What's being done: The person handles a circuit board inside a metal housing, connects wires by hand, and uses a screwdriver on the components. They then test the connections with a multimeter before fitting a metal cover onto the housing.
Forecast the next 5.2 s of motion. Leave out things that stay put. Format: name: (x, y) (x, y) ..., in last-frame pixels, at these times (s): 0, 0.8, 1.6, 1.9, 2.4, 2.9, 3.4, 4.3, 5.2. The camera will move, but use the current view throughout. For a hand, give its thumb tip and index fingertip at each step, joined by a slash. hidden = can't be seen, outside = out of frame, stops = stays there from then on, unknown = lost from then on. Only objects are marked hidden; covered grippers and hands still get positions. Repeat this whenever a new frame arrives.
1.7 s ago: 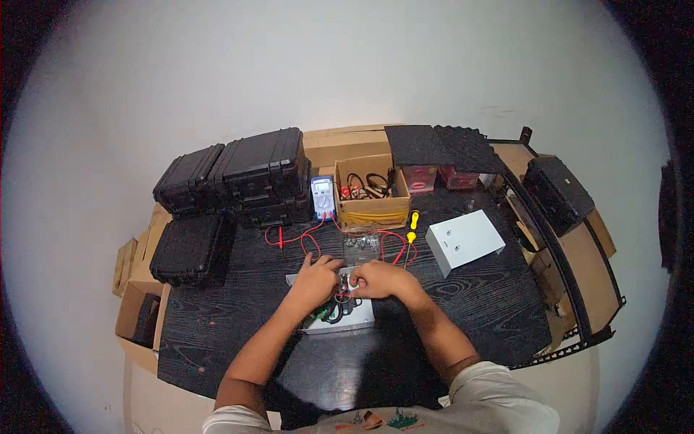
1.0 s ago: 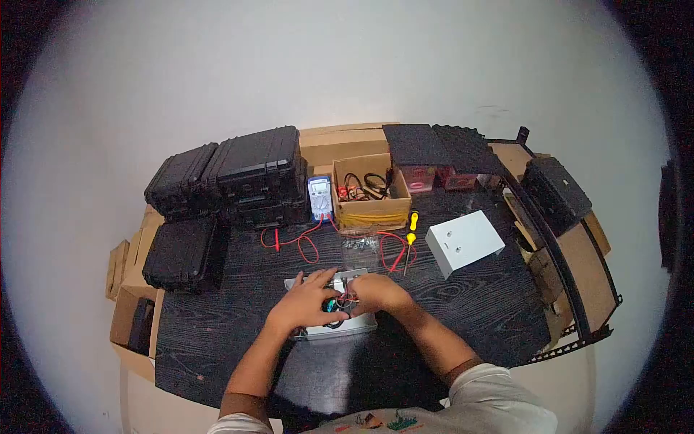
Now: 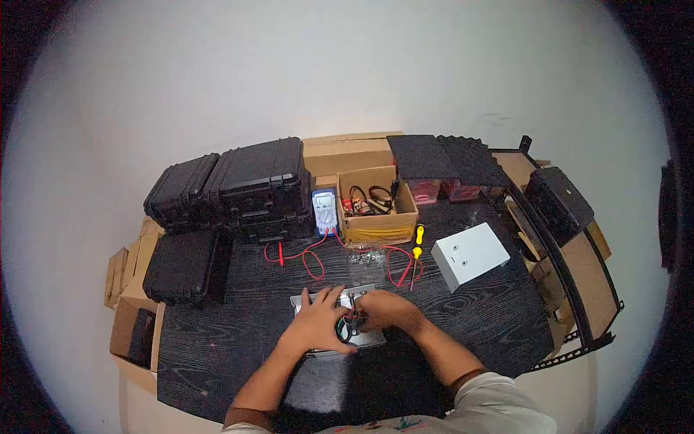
open metal housing with circuit board: (340, 320) (342, 318) (336, 303) (336, 304) stops
left hand: (351, 352)/(348, 310) (349, 350)/(348, 309) (339, 347)/(333, 290) (338, 350)/(333, 292) (333, 345)/(322, 284) (334, 340)/(343, 290) (337, 333)/(351, 295) stops
right hand: (363, 331)/(363, 314) (359, 310)/(364, 297) (351, 291)/(353, 286) (353, 293)/(355, 288) (354, 293)/(354, 288) (354, 293)/(354, 288) (360, 284)/(361, 278) (372, 249)/(376, 250) (373, 260)/(374, 253)

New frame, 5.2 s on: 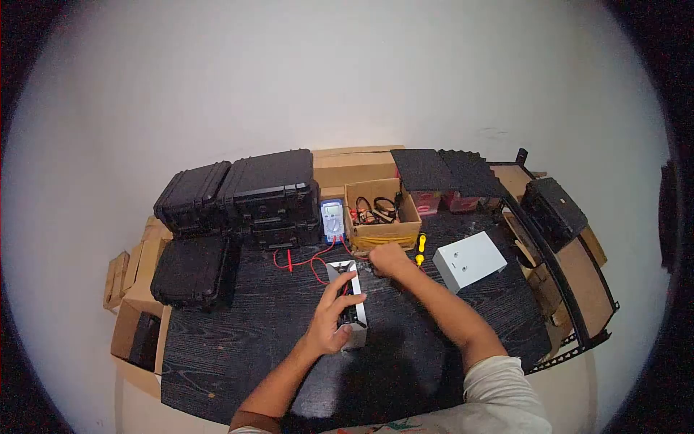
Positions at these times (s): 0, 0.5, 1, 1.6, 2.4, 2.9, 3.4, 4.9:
right hand: (378, 266)/(379, 260) (360, 294)/(368, 289) (362, 295)/(369, 286) (363, 294)/(369, 284) (363, 296)/(370, 282) (362, 295)/(359, 290) stops

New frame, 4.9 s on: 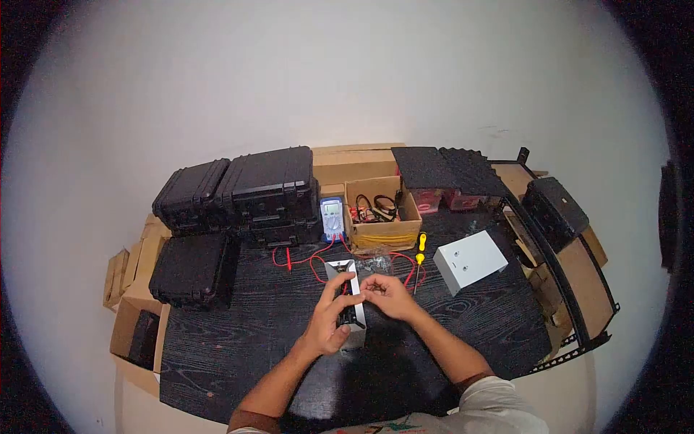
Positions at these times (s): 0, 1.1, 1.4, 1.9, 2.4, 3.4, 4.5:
open metal housing with circuit board: (347, 306) (348, 305) (348, 305) (347, 305) (348, 305) (367, 301) (351, 323)
left hand: (351, 327)/(362, 294) (352, 326)/(362, 293) (353, 327)/(363, 294) (352, 328)/(362, 294) (353, 328)/(363, 294) (360, 345)/(340, 269) (352, 353)/(357, 291)
right hand: (361, 293)/(359, 290) (362, 295)/(361, 289) (362, 294)/(363, 290) (365, 300)/(362, 294) (364, 296)/(363, 289) (381, 270)/(377, 254) (419, 256)/(422, 253)

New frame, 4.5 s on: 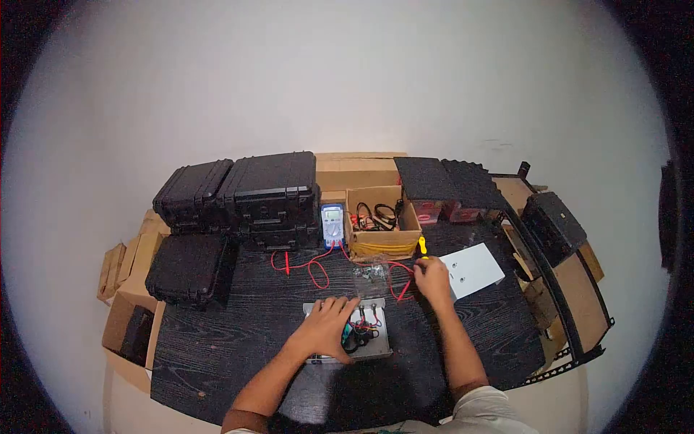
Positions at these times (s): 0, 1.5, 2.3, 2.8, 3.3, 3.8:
yellow and black screwdriver: (424, 255) (363, 289) (363, 289) (358, 298) (362, 295) (368, 294)
right hand: (417, 266)/(420, 263) (363, 299)/(360, 280) (363, 303)/(360, 282) (356, 309)/(358, 295) (357, 309)/(359, 292) (361, 309)/(364, 284)

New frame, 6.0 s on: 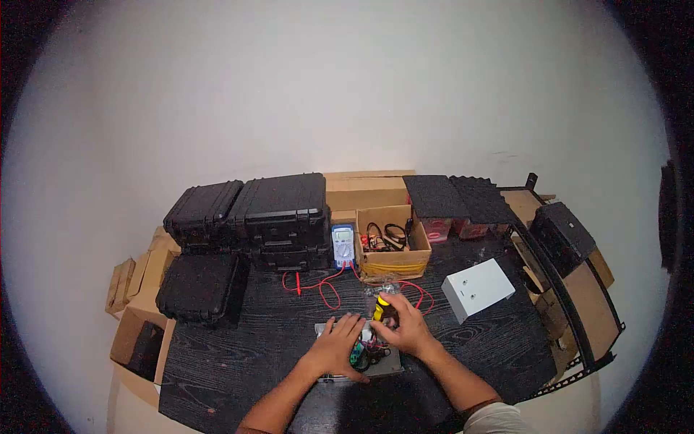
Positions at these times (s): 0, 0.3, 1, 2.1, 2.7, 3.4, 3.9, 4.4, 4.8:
open metal housing with circuit board: hidden hidden hidden (359, 349) (359, 348) (359, 348) (359, 349) (357, 349) (339, 358)
yellow and black screwdriver: (378, 312) (380, 312) (379, 314) (382, 309) (431, 282) (427, 295) (431, 301) stops
right hand: (378, 322)/(383, 290) (377, 324)/(381, 291) (373, 327)/(381, 292) (380, 321)/(392, 282) (428, 289)/(433, 265) (426, 300)/(426, 285) (385, 326)/(385, 313) (384, 336)/(383, 319) (366, 388)/(347, 353)

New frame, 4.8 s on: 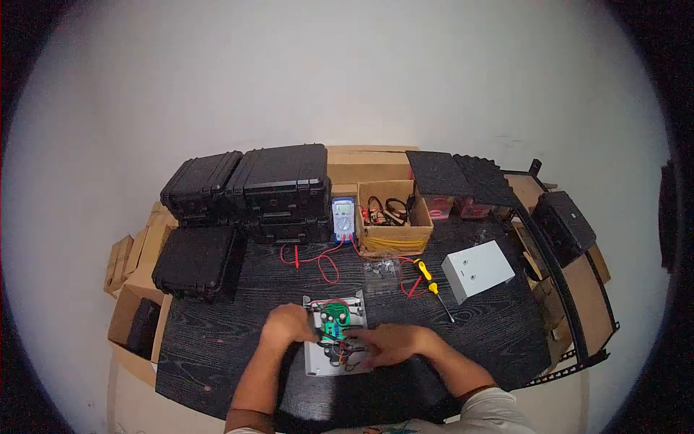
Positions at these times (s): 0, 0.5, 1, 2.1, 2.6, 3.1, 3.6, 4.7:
open metal housing with circuit board: (336, 334) (349, 349) (353, 344) (356, 331) stops
red multimeter probe: (296, 256) (296, 256) (296, 256) (296, 256) (296, 256) (296, 256) (296, 256) (287, 277)
red multimeter probe: (414, 288) (414, 288) (414, 288) (414, 288) (414, 288) (414, 288) (417, 296) (433, 269)
left hand: (310, 338)/(297, 323) (332, 331)/(345, 316) (342, 320)/(339, 316) (346, 215)/(344, 212) (345, 214)/(341, 212) (346, 214)/(344, 210) (298, 277)/(289, 263) (292, 283)/(298, 286)
right hand: (363, 366)/(345, 330) (372, 356)/(349, 302) (384, 372)/(350, 315) (419, 286)/(421, 275) (420, 286)/(421, 275) (420, 284)/(422, 277) (409, 296)/(414, 292) (431, 278)/(428, 273)

